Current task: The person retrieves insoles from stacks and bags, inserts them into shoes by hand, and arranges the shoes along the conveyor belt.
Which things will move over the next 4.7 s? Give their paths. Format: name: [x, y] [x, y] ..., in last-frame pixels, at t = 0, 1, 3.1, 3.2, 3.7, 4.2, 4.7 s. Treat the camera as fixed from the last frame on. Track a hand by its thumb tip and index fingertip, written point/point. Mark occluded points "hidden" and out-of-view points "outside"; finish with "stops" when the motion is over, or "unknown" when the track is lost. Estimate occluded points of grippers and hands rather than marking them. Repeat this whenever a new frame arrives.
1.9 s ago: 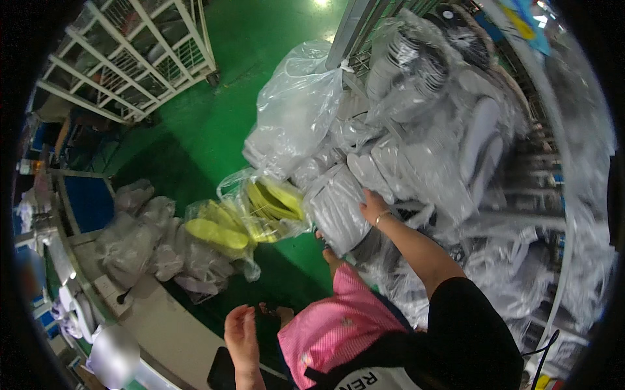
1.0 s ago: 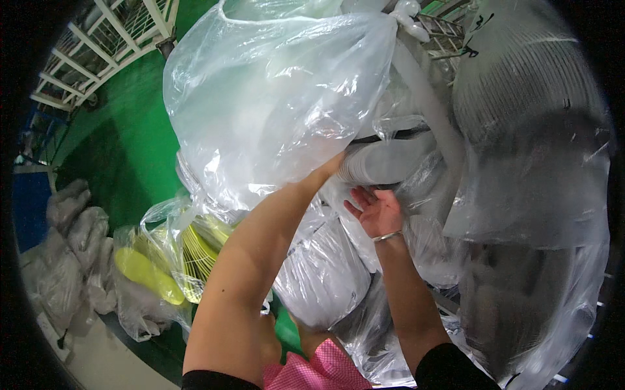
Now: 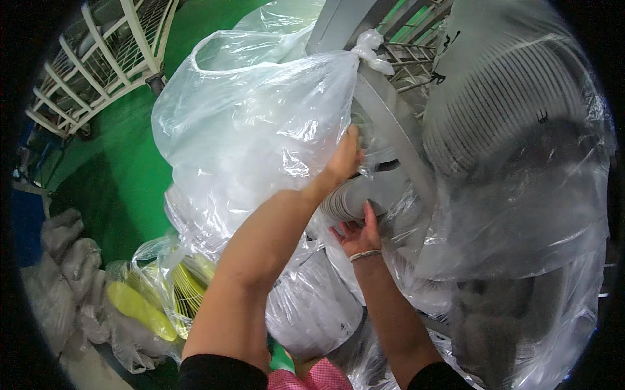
left hand: [359, 150]/[358, 130] [354, 163]/[350, 156] unknown

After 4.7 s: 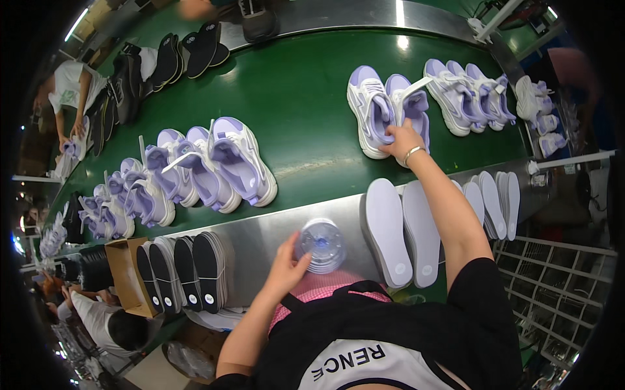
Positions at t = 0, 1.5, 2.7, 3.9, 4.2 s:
clear plastic water bottle: [320, 246] [370, 243] stops
white and lilac sneaker: [371, 112] [300, 143] [298, 152] [300, 155] [300, 156]
white and lilac sneaker: [408, 112] [347, 126] stops
left hand: [310, 257]/[296, 235] [323, 150]/[320, 142] [308, 128]/[304, 131] [305, 129]/[299, 136] [305, 128]/[299, 136]
right hand: [382, 148]/[389, 134] [339, 188]/[338, 182] [352, 187]/[354, 185] [325, 171]/[327, 170] [324, 175]/[327, 174]

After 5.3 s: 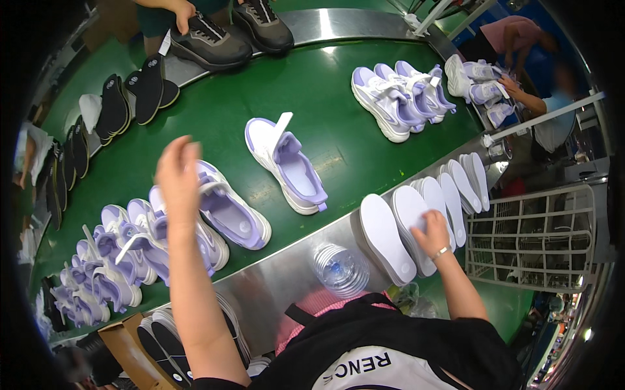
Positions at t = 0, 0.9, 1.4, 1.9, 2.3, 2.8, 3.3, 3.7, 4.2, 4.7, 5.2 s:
white and lilac sneaker: [285, 166] [280, 181] [281, 182] [277, 182] [276, 181] [282, 174] stops
white and lilac sneaker: [379, 103] [379, 103] [379, 103] [379, 103] [379, 103] [376, 107] [355, 130] [350, 129] [342, 132] stops
white and lilac sneaker: [399, 97] [399, 97] [399, 97] [399, 97] [399, 97] [395, 95] [379, 111] [379, 111] [369, 117] [363, 120] [363, 119]
white and lilac sneaker: [419, 91] [419, 91] [419, 91] [419, 91] [419, 91] [419, 91] [418, 91] [394, 113] stops
white and lilac sneaker: [437, 90] [437, 90] [437, 90] [437, 90] [437, 90] [437, 90] [437, 90] [430, 70] [422, 115] stops
white and lilac sneaker: hidden [465, 127] [465, 127] [465, 127] [465, 127] [465, 127] [465, 127] [465, 127] [461, 127] [423, 76] [426, 77]
light grey insole: [414, 224] [298, 187] [296, 188] [284, 191] [276, 194] hidden hidden hidden hidden hidden hidden
left hand: [192, 147]/[187, 139] [281, 164]/[272, 165] [276, 166]/[267, 170] [265, 170]/[256, 175] [259, 167]/[254, 167] [301, 162]/[293, 140] [383, 171]/[373, 135] [380, 160]/[369, 136] [366, 161]/[360, 147] [362, 165]/[357, 150] [365, 168]/[363, 151]
right hand: [414, 229]/[425, 216] [307, 204]/[312, 193] [307, 197]/[307, 196] [271, 196]/[278, 186] [305, 227]/[300, 218] [393, 120]/[398, 115] [433, 83]/[432, 82] [432, 91]/[431, 86] [451, 139]/[454, 116] [440, 88]/[436, 79] [444, 95]/[446, 90]

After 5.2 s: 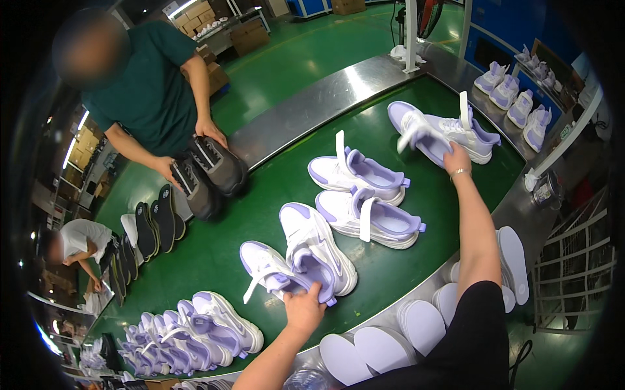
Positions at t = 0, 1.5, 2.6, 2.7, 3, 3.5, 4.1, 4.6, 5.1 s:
white and lilac sneaker: [227, 322] [218, 326] [212, 324] stops
white and lilac sneaker: [283, 275] [284, 286] [270, 303] [270, 305] [262, 310] [261, 309] [262, 308] [265, 315] [270, 311]
white and lilac sneaker: [317, 249] [320, 261] stops
white and lilac sneaker: [422, 134] [400, 140] stops
light grey insole: hidden [367, 363] [308, 329] [298, 334] [279, 338] [268, 323] [269, 318] [266, 321] hidden
left hand: [323, 304]/[318, 288] [260, 343]/[253, 335] [283, 314]/[284, 307] [276, 316]/[276, 308] [271, 321]/[270, 308] [263, 299]/[259, 293] [255, 299]/[262, 295] stops
right hand: [447, 153]/[450, 142] [385, 370]/[391, 356] [345, 359]/[347, 354] [330, 360]/[334, 354] [312, 361]/[317, 352] [286, 340]/[289, 335] [285, 332]/[287, 325] [284, 330]/[286, 326] [289, 325]/[294, 321]

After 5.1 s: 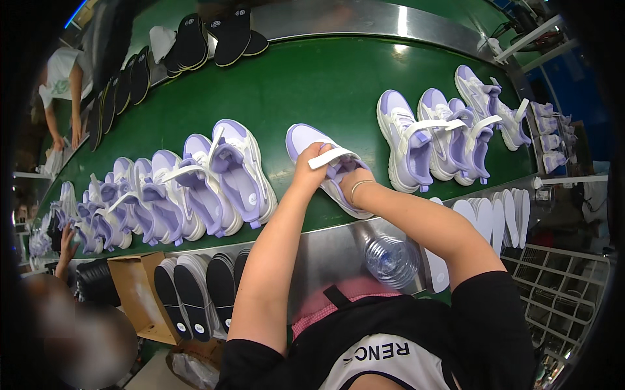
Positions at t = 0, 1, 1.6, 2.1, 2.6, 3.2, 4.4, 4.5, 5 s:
white and lilac sneaker: [328, 170] [293, 167] stops
white and lilac sneaker: [403, 140] [403, 140] [389, 152] [378, 158] [375, 157] [375, 159] [314, 154] stops
white and lilac sneaker: [440, 134] [440, 134] [440, 134] [440, 134] [440, 134] [440, 134] [396, 141] [406, 141] [400, 138]
white and lilac sneaker: [470, 141] [470, 141] [470, 141] [470, 141] [470, 141] [470, 141] [425, 133] [433, 136] [429, 133]
light grey insole: hidden [471, 233] [472, 229] [410, 165] [406, 163] hidden [344, 164] stops
light grey insole: hidden hidden hidden hidden hidden hidden [457, 235] [457, 235] [455, 218]
left hand: [328, 146]/[331, 149] [385, 146]/[372, 115] [401, 149]/[396, 134] [391, 142]/[384, 142] [383, 138]/[375, 136] [384, 141]/[376, 137] [415, 175]/[408, 157] [418, 169]/[402, 150] [409, 150]/[385, 113]
right hand: [346, 190]/[347, 189] [456, 252]/[472, 241] [460, 252]/[474, 241] [411, 182]/[414, 187] [416, 188]/[415, 184] [396, 178]/[395, 177] [425, 158]/[432, 151] [444, 169]/[451, 154] [444, 250]/[461, 227]

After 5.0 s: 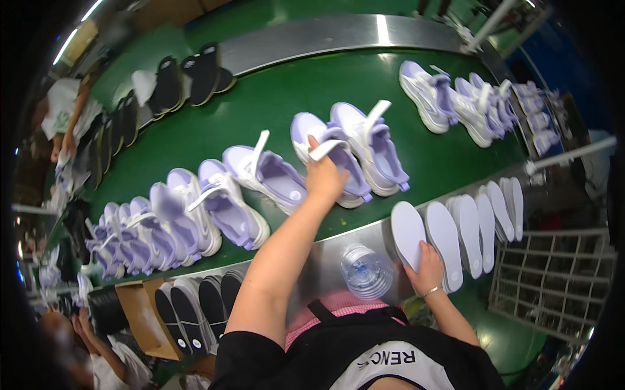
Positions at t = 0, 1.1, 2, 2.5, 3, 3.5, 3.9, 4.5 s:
white and lilac sneaker: [330, 160] [327, 166] [324, 167] [329, 168] [326, 169] [315, 172] stops
white and lilac sneaker: [369, 148] [369, 148] [369, 148] [369, 148] [369, 148] [369, 148] [369, 154] [365, 161]
light grey insole: [409, 235] [338, 173] [336, 181] [336, 179] stops
light grey insole: hidden hidden hidden hidden hidden [466, 227] [462, 229] [478, 212]
left hand: [343, 170]/[310, 138] [330, 148]/[324, 150] [330, 161]/[321, 151] [332, 163]/[321, 157] [329, 161]/[318, 156] [303, 168]/[294, 149] [377, 138]/[365, 124] [361, 139]/[350, 140]
right hand: [407, 269]/[423, 242] [354, 186]/[358, 186] [357, 194]/[362, 193] [347, 192]/[344, 190] [352, 203]/[354, 199] [377, 217]/[373, 197] [455, 252]/[468, 241] [474, 234]/[483, 229]

